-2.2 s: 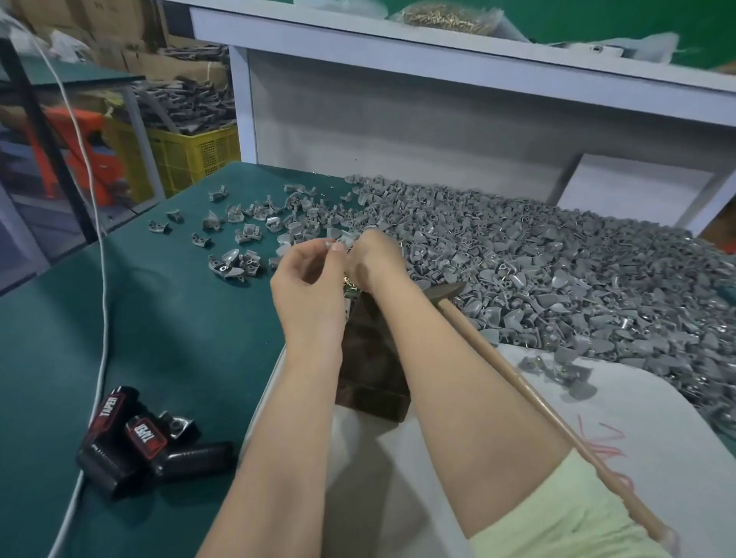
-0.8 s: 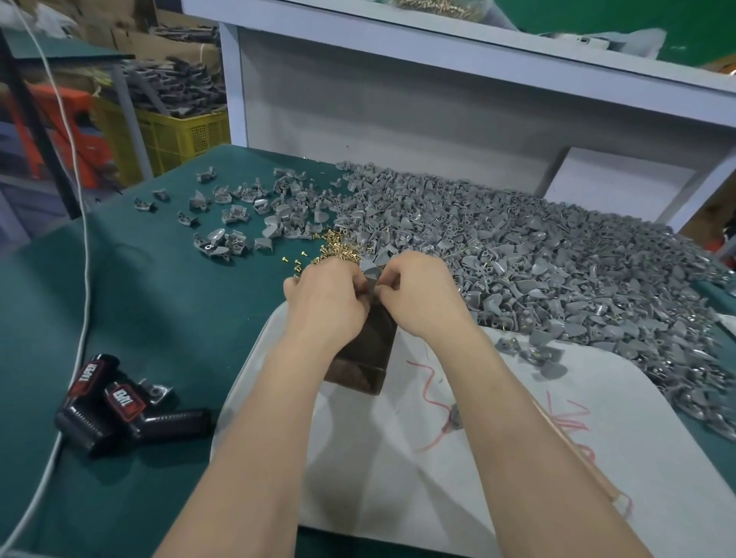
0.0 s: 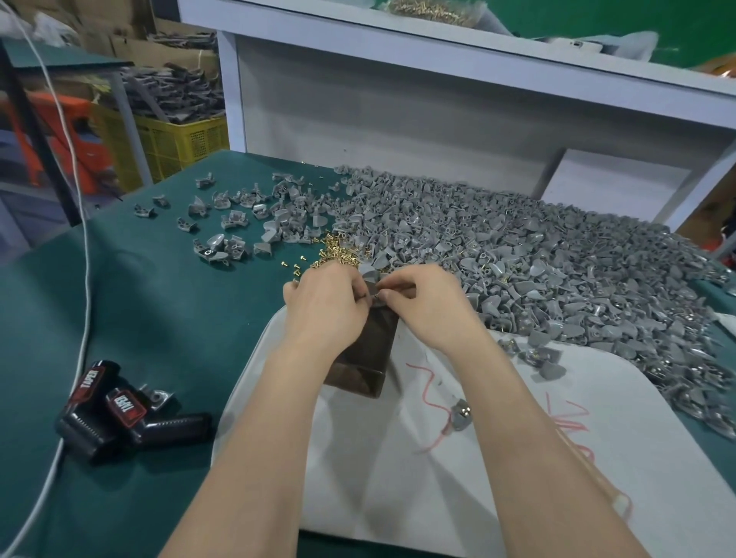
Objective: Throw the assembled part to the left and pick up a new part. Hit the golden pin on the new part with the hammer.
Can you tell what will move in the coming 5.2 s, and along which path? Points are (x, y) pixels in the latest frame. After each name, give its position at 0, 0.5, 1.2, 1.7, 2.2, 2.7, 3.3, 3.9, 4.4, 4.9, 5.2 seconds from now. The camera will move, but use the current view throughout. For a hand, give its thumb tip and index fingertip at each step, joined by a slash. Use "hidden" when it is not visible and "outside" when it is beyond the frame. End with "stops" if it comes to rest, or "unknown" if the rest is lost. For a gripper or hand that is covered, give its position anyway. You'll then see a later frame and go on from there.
wooden-handled hammer: (581, 460) (581, 460) (581, 460) (581, 460) (581, 460) (498, 368) (521, 314) (519, 313) (477, 334) (438, 299) (413, 278)
left hand: (362, 289)/(368, 294) (359, 290)/(361, 295) (362, 287)/(370, 296) (362, 289)/(368, 295) (361, 289)/(364, 291) (363, 290)/(370, 298) (364, 292)/(369, 295) (363, 291)/(368, 297) (363, 290)/(366, 294) (371, 281)/(381, 273) (300, 232)/(294, 212)
right hand: (381, 290)/(373, 284) (385, 285)/(378, 288) (378, 289)/(369, 292) (377, 286)/(376, 289) (378, 283)/(379, 287) (439, 304)/(463, 327) (457, 266)/(449, 233) (460, 263)/(455, 225) (440, 295)/(435, 290) (378, 280)/(376, 264) (391, 229)/(421, 182)

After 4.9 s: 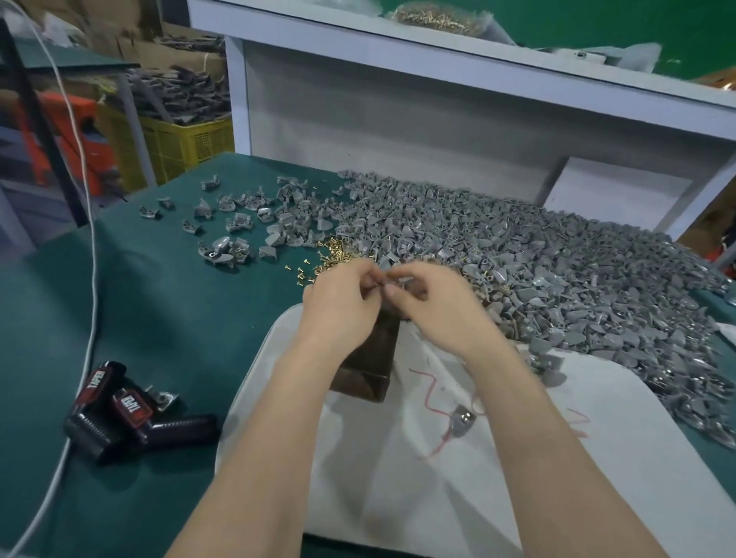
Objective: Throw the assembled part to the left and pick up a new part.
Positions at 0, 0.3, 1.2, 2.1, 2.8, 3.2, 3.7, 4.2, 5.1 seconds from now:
wooden-handled hammer: (502, 376) (517, 399) stops
small gray part: hidden hidden (299, 231) (288, 234) (381, 265) (382, 288) (402, 278) (397, 286) (384, 301)
left hand: (375, 285)/(385, 278) (306, 236)/(301, 217) (286, 239)/(285, 220) (297, 239)/(271, 224) (379, 259)/(380, 258) (374, 287)/(390, 285) (397, 280)/(404, 283) (387, 280)/(385, 284) (378, 301)/(380, 305)
right hand: (383, 285)/(380, 268) (395, 234)/(425, 189) (305, 238)/(308, 226) (313, 253)/(312, 261) (424, 286)/(414, 295) (420, 289)/(408, 300) (411, 280)/(410, 267) (412, 287)/(402, 280) (390, 295)/(388, 297)

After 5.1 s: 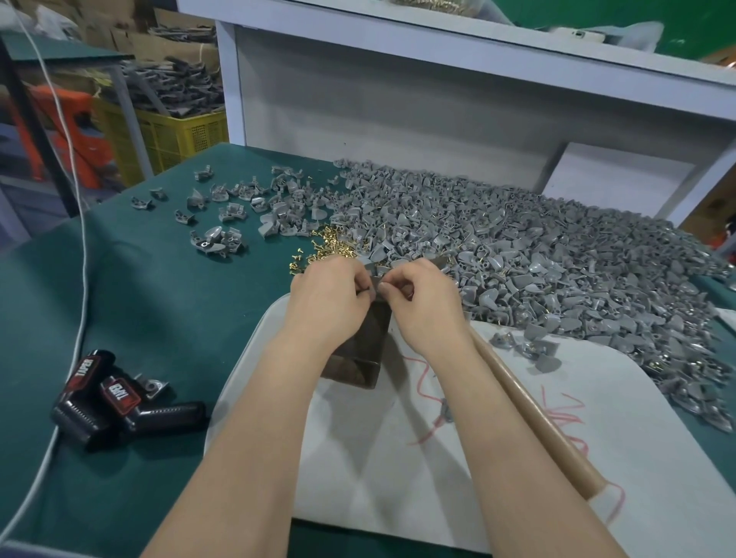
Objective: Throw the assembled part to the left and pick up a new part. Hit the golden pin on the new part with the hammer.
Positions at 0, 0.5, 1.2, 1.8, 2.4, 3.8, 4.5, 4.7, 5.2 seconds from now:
wooden-handled hammer: (512, 388) (512, 388) (512, 388) (512, 388) (512, 388) (493, 346) (484, 337) stops
left hand: (370, 288)/(372, 292) (368, 287)/(369, 291) (370, 285)/(369, 290) (370, 286)/(369, 291) (368, 287)/(370, 293) (355, 287)/(360, 290) (374, 270)/(378, 268) (307, 225)/(306, 210) (242, 247)/(235, 233)
right hand: (383, 282)/(380, 285) (383, 281)/(382, 287) (382, 279)/(377, 283) (385, 281)/(379, 284) (404, 266)/(398, 263) (430, 301)/(413, 252) (378, 269)/(374, 266) (424, 216)/(471, 178) (294, 253)/(272, 214)

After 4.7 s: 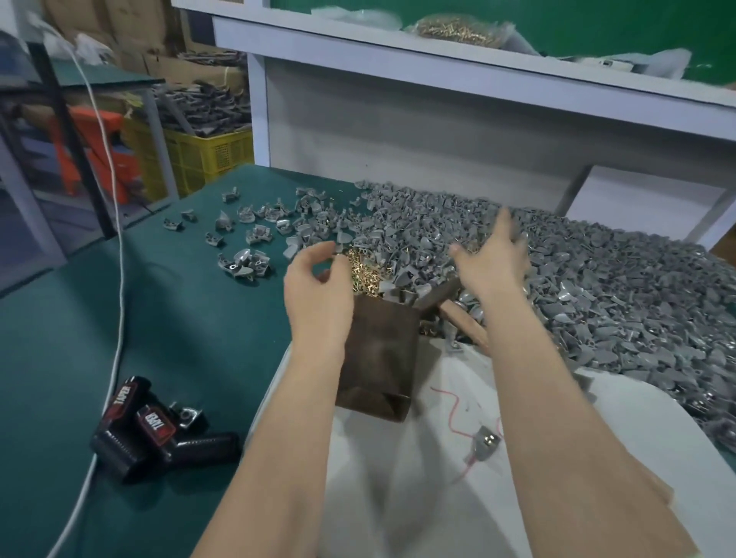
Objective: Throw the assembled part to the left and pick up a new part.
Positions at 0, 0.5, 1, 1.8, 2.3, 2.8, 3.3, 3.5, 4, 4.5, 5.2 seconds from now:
small gray part: hidden hidden (319, 277) (306, 264) (295, 258) (395, 272) (416, 310) (422, 297) (408, 313) (400, 313) (400, 316)
left hand: (339, 254)/(338, 239) (274, 274)/(267, 259) (272, 275)/(267, 261) (281, 258)/(290, 251) (279, 252)/(279, 255) (386, 269)/(381, 249) (412, 297)/(412, 302) (419, 294)/(425, 302) (408, 316)/(408, 315) (404, 317)/(395, 320) (398, 317)/(396, 319)
right hand: (452, 243)/(499, 205) (319, 276)/(298, 237) (320, 264)/(311, 263) (322, 266)/(318, 267) (307, 289)/(308, 295) (413, 275)/(404, 270) (436, 308)/(428, 297) (423, 300)/(423, 289) (413, 310)/(411, 313) (410, 308)/(404, 304) (410, 313)/(406, 317)

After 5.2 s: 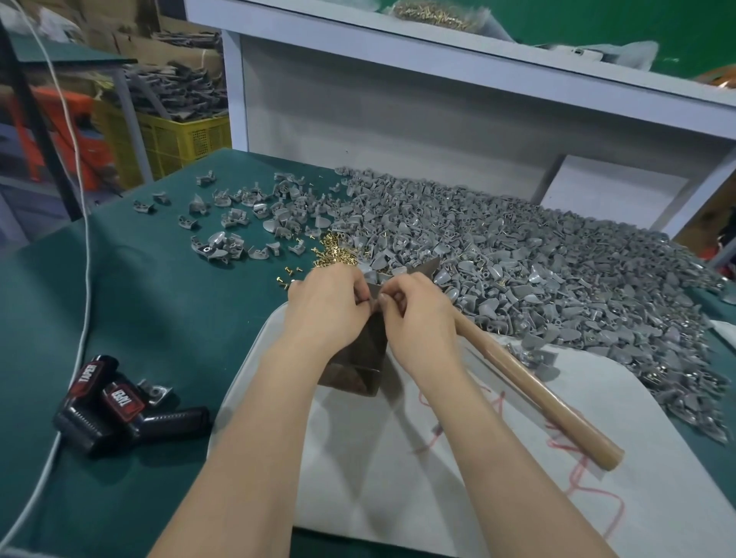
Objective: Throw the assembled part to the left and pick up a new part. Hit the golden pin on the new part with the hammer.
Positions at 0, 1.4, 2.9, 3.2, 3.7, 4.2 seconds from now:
wooden-handled hammer: (506, 365) (506, 365) (501, 362) (499, 362) (470, 336) (505, 353)
left hand: (373, 296)/(371, 299) (376, 297)/(366, 302) (363, 298)/(364, 302) (363, 297)/(364, 300) (365, 289)/(364, 292) (278, 237)/(276, 217)
right hand: (385, 293)/(380, 297) (386, 287)/(378, 287) (432, 295)/(428, 247) (426, 302)/(415, 257) (423, 289)/(433, 281) (382, 227)/(400, 192)

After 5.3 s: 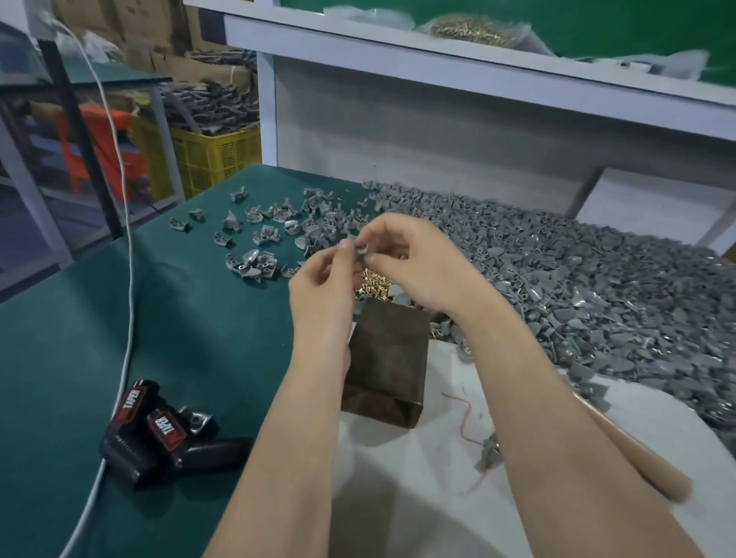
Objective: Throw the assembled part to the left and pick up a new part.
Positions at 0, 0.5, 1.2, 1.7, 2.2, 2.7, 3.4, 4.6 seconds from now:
small gray part: (360, 250) (293, 246) (380, 250) (440, 284) (434, 301) (410, 312) (409, 311) (415, 316)
left hand: (345, 239)/(362, 246) (280, 253)/(281, 254) (375, 249)/(373, 250) (432, 278)/(431, 283) (415, 296)/(415, 296) (404, 313)/(405, 315) stops
right hand: (365, 258)/(352, 249) (341, 298)/(346, 287) (384, 257)/(385, 274) (449, 288)/(438, 285) (466, 289)/(460, 279) (412, 318)/(409, 316) (416, 313)/(415, 321) (428, 306)/(411, 302)

